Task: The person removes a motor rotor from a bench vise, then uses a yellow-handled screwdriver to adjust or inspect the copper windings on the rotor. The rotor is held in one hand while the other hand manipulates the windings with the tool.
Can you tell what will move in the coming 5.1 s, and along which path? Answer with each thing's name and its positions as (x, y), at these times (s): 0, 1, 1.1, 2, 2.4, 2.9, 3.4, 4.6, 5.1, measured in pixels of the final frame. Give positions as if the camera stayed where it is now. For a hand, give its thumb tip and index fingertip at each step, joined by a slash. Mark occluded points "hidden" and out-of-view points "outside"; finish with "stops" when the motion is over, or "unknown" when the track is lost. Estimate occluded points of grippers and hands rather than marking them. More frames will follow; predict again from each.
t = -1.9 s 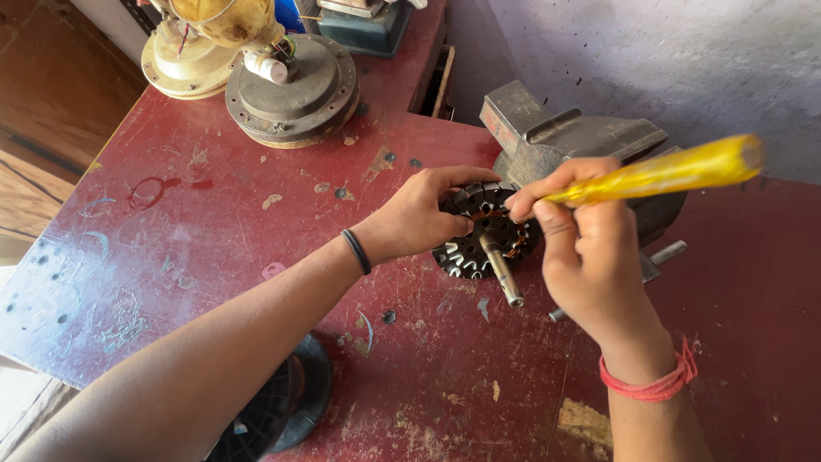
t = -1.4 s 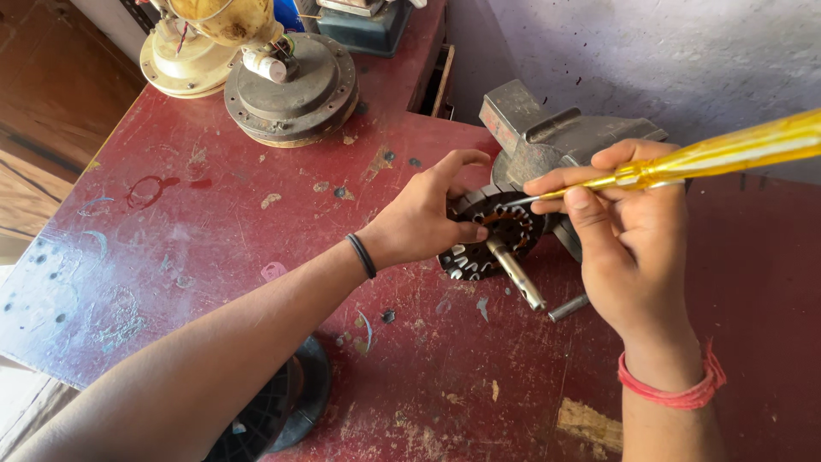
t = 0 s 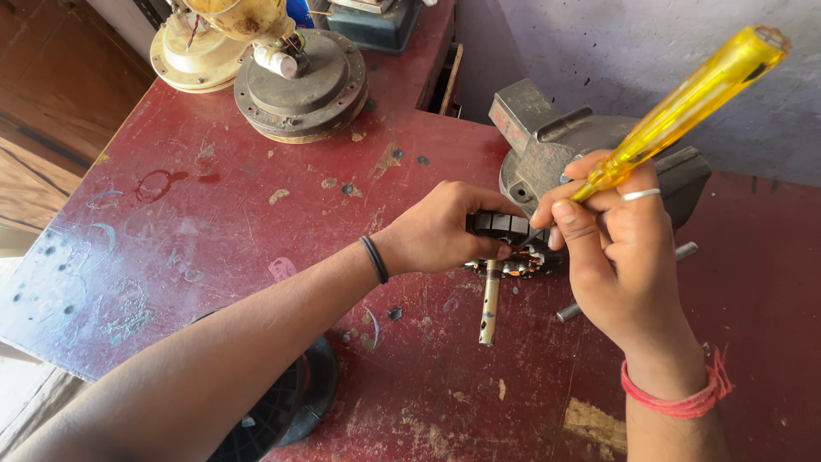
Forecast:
black motor rotor with copper windings and shaft: (505, 249) (486, 226) (487, 226) (497, 235) (499, 234) stops
yellow-handled screwdriver: (648, 140) (672, 196) (686, 195) (703, 179) (705, 158) (667, 168) (657, 172) stops
left hand: (506, 256)/(526, 220) (495, 204)/(480, 187) (493, 204)/(478, 187) (503, 224)/(495, 213) (490, 243)/(501, 205) (495, 240)/(506, 201) (497, 242)/(511, 204) stops
right hand: (563, 198)/(578, 172) (601, 196)/(619, 186) (624, 191)/(641, 182) (629, 178)/(653, 155) (633, 175)/(677, 138) (575, 193)/(600, 153) (561, 195)/(580, 152) (576, 195)/(591, 167) (571, 198)/(586, 170)

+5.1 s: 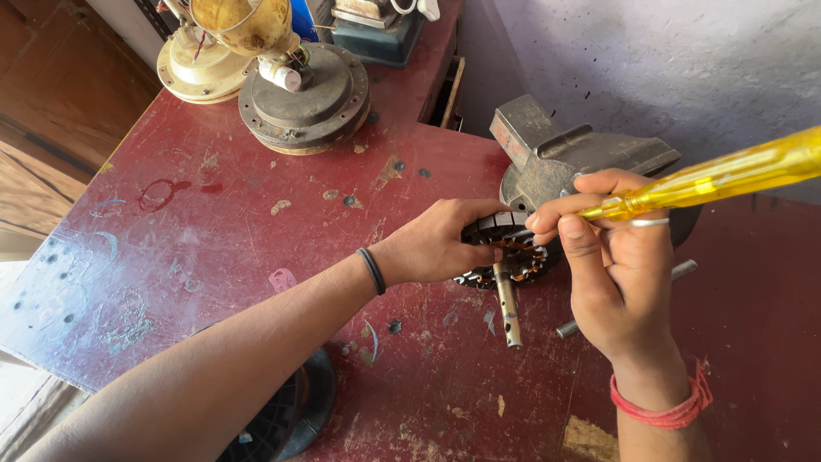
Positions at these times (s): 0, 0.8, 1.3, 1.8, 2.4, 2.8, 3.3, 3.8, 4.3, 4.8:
black motor rotor with copper windings and shaft: (505, 252) (514, 265) (515, 263) (513, 261) (506, 244) (498, 241) (476, 243) (465, 245) stops
yellow-handled screwdriver: (661, 194) (670, 173) (646, 169) (621, 198) (689, 197) (735, 188) (711, 183) (674, 181) (667, 176) (677, 177)
left hand: (500, 257)/(514, 219) (511, 282)/(532, 241) (513, 276)/(532, 237) (513, 268)/(530, 233) (505, 244)/(503, 214) (492, 226)/(486, 212) (482, 205)/(483, 208) (492, 234)/(464, 217) (489, 245)/(475, 225) (500, 229)/(481, 214)
right hand: (571, 216)/(586, 188) (586, 217)/(600, 178) (562, 223)/(569, 173) (548, 234)/(538, 211) (611, 206)/(608, 197) (670, 193)/(675, 182) (634, 193)/(635, 186) (590, 203)/(586, 191) stops

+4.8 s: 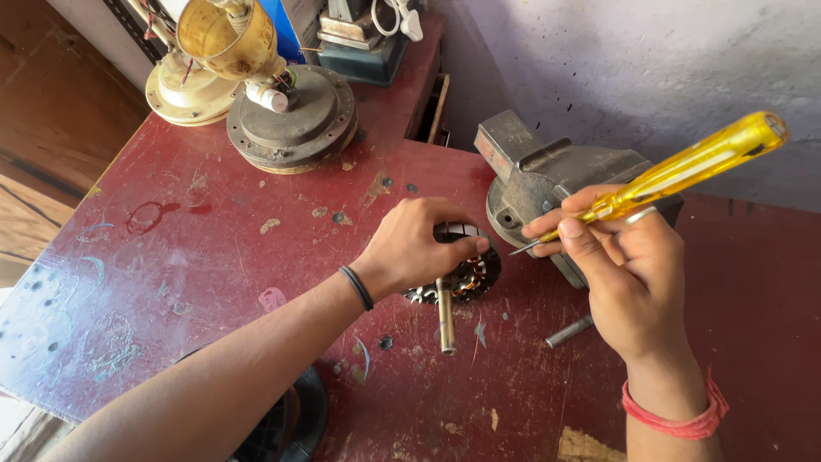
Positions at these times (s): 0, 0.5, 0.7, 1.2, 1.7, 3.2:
black motor rotor with copper windings and shaft: (450, 264) (477, 244) (471, 242) (466, 236) (459, 234) (457, 234)
yellow-handled screwdriver: (648, 189) (676, 184) (669, 183) (646, 201) (629, 207) (596, 236)
left hand: (484, 243)/(467, 228) (468, 220)/(472, 216) (452, 211)/(471, 197) (466, 235)/(482, 185) (464, 220)/(462, 188) (463, 223)/(459, 193)
right hand: (572, 218)/(566, 206) (601, 203)/(603, 191) (594, 205)/(600, 189) (566, 207)/(570, 194) (552, 210)/(559, 196) (522, 230)/(526, 222)

